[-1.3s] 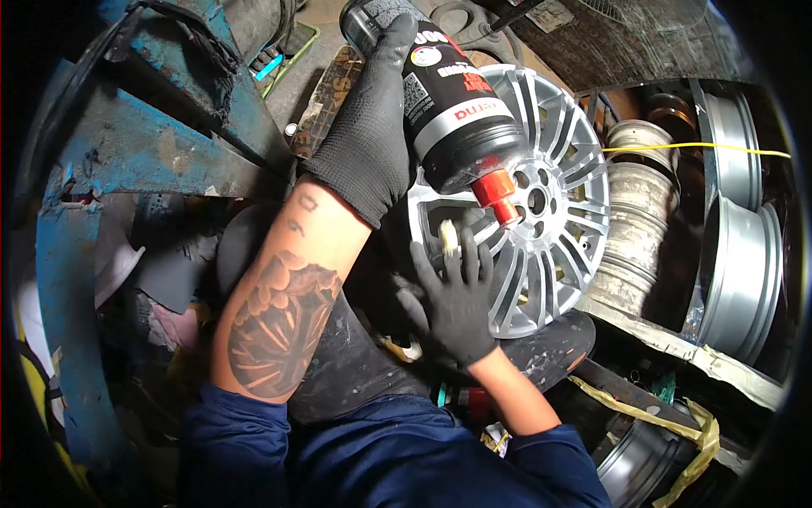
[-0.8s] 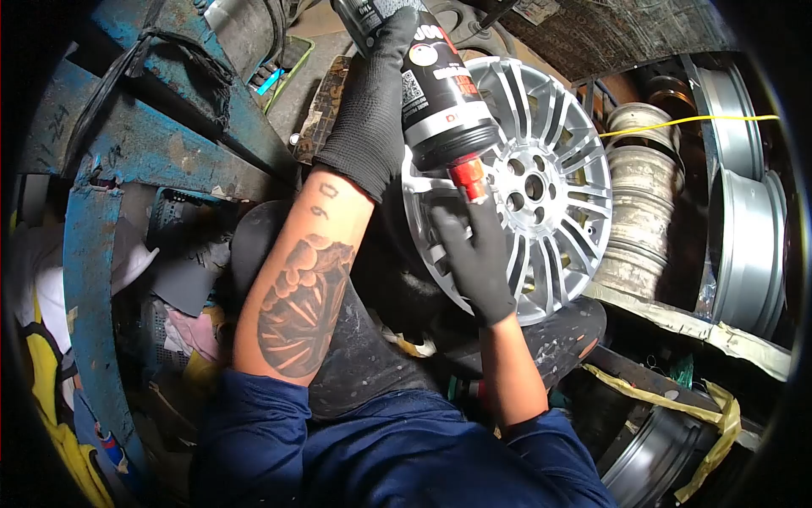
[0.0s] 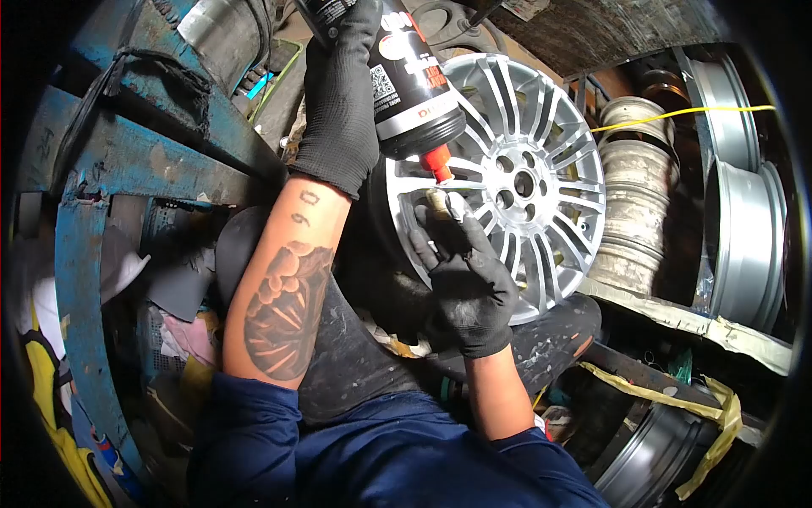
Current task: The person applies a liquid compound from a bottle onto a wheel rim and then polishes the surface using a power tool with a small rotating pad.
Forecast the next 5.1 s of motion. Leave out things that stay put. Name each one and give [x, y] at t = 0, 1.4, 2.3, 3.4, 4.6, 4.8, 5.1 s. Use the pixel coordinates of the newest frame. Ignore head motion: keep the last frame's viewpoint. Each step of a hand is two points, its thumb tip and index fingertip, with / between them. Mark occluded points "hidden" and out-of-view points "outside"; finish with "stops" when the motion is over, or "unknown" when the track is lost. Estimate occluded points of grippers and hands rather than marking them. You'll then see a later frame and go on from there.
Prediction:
black polish bottle with red cap: [400, 74] [391, 86] [402, 86] [434, 94] [336, 103] [321, 117] [319, 109]
left hand: [357, 9]/[371, 19] [327, 11]/[386, 25] [343, 18]/[408, 39] outside/[442, 17] [325, 72]/[348, 79] [322, 93]/[332, 100] [306, 53]/[297, 72]
right hand: [479, 259]/[451, 197] [394, 260]/[401, 214] [396, 244]/[405, 199] [506, 245]/[450, 199] [475, 300]/[477, 262] [454, 310]/[458, 270] [418, 300]/[427, 248]

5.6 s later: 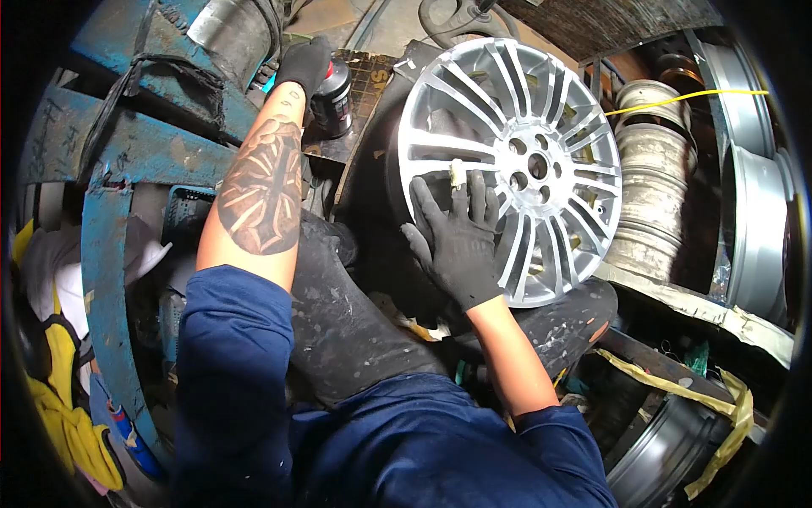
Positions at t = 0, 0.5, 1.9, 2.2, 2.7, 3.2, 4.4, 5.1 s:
red air polisher with teal pad and yellow hose: hidden hidden hidden [550, 374] [579, 282] [561, 190] [639, 158] [634, 161]
left hand: [319, 46]/[316, 50] [341, 32]/[328, 37] [503, 418]/[512, 416] [521, 409]/[533, 411] [583, 311]/[597, 303] [597, 213]/[577, 218] [599, 217]/[588, 179] [603, 219]/[598, 208]
right hand: [412, 226]/[421, 180] [406, 235]/[416, 189] [557, 347]/[563, 321] [559, 375]/[541, 351] [550, 331]/[549, 316] [582, 217]/[563, 215] [634, 177]/[609, 168] [628, 182]/[604, 164]

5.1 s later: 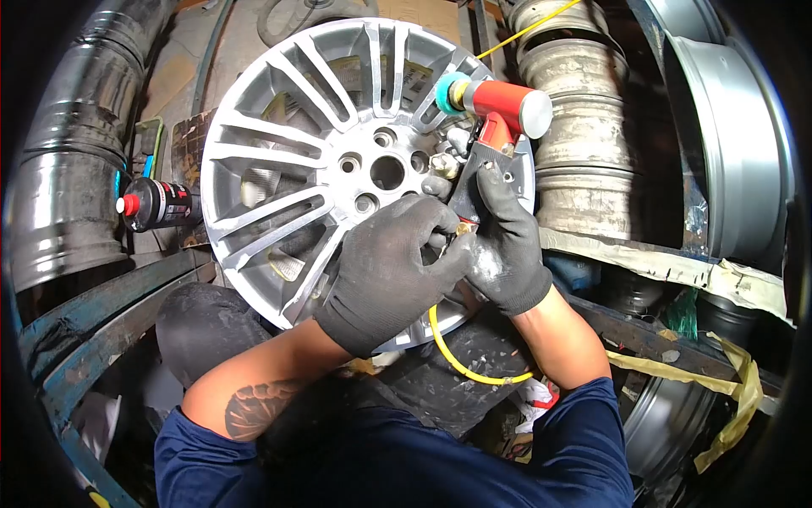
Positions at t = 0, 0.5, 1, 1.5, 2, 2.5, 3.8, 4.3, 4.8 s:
red air polisher with teal pad and yellow hose: [497, 127] [494, 129] [479, 134] [388, 206] [379, 211] [379, 219] [386, 216] [387, 218] [392, 219]
left hand: [461, 247]/[450, 229] [454, 247]/[446, 229] [464, 255]/[451, 247] [417, 219]/[427, 225] [406, 226]/[416, 225] [410, 230]/[418, 232] [416, 228]/[422, 228] stops
right hand: [492, 169]/[451, 149] [489, 172]/[455, 153] [481, 186]/[449, 166] [425, 250]/[407, 229] [424, 260]/[400, 248] [405, 247]/[411, 248] [412, 241]/[405, 244] [413, 240]/[413, 250] [427, 252]/[413, 255]

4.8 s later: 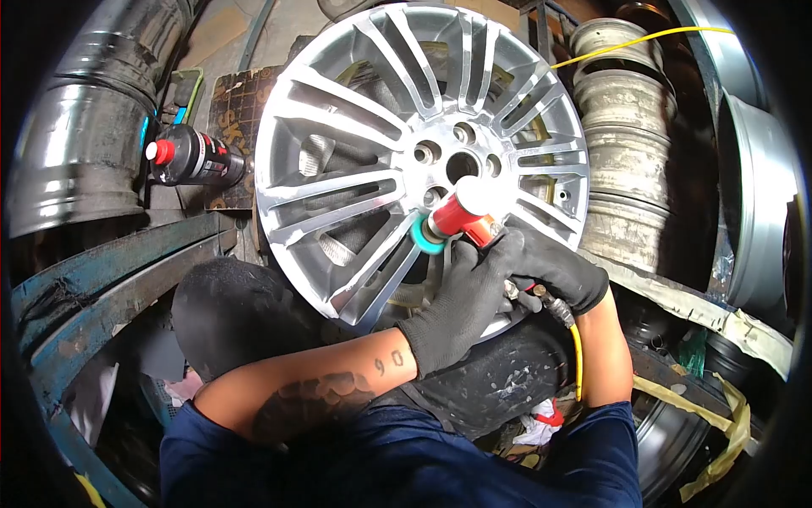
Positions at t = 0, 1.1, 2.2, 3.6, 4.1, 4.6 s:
red air polisher with teal pad and yellow hose: [475, 221] [471, 222] [472, 218] [465, 218] [469, 217] [516, 184]
left hand: [514, 232]/[500, 234] [507, 239]/[500, 244] [514, 230]/[500, 236] [502, 232]/[497, 240] [501, 229]/[500, 234] [475, 265]/[487, 211]
right hand: [505, 260]/[485, 261] [501, 265]/[480, 263] [496, 252]/[482, 254] [497, 268]/[475, 259] [493, 256]/[478, 255] [540, 264]/[491, 245]

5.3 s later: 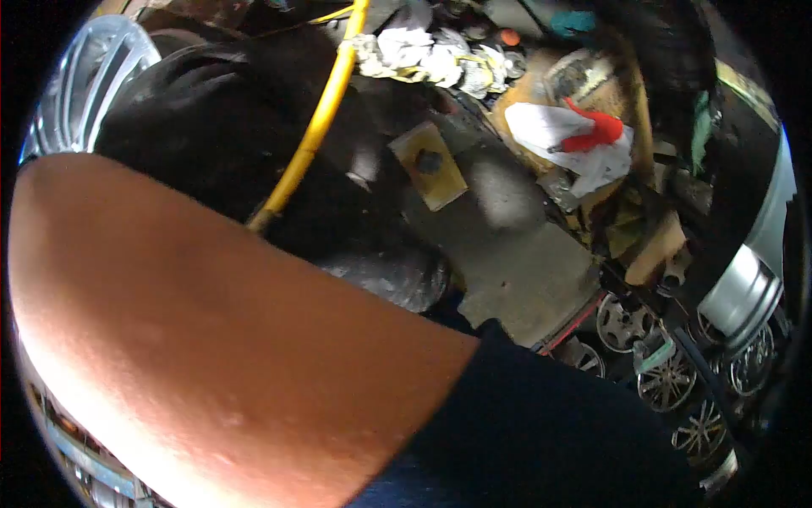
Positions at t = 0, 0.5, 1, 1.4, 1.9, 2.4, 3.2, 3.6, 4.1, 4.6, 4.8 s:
red air polisher with teal pad and yellow hose: [30, 312] hidden [60, 292] [74, 289] [76, 278] [71, 285] [81, 272] [77, 269] [71, 289] [72, 290] [76, 279]
right hand: [98, 414]/[97, 382] [72, 362]/[76, 340] [80, 290]/[89, 280] [82, 307]/[90, 283] [86, 298]/[91, 273] [77, 315]/[86, 294] [95, 295]/[84, 260] [85, 297]/[92, 273] [89, 294]/[101, 285] [93, 309]/[78, 254] [92, 311]/[69, 260]

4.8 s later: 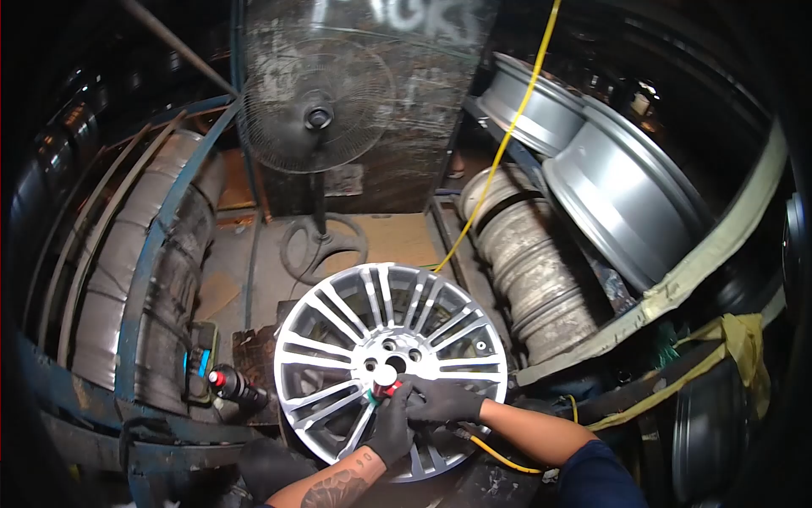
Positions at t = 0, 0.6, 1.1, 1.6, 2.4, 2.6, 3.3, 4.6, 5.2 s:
left hand: [411, 392]/[418, 387] [411, 388]/[412, 382] [400, 383]/[411, 388] [400, 384]/[410, 386] [392, 390]/[402, 386] [392, 389]/[403, 388] [398, 392]/[402, 388] [402, 385]/[413, 386] [395, 384]/[412, 391]
right hand: [406, 414]/[400, 377] [403, 405]/[396, 380] [400, 409]/[393, 389] [414, 407]/[403, 384] [396, 412]/[382, 385] [399, 412]/[383, 381] [402, 412]/[392, 380] stops

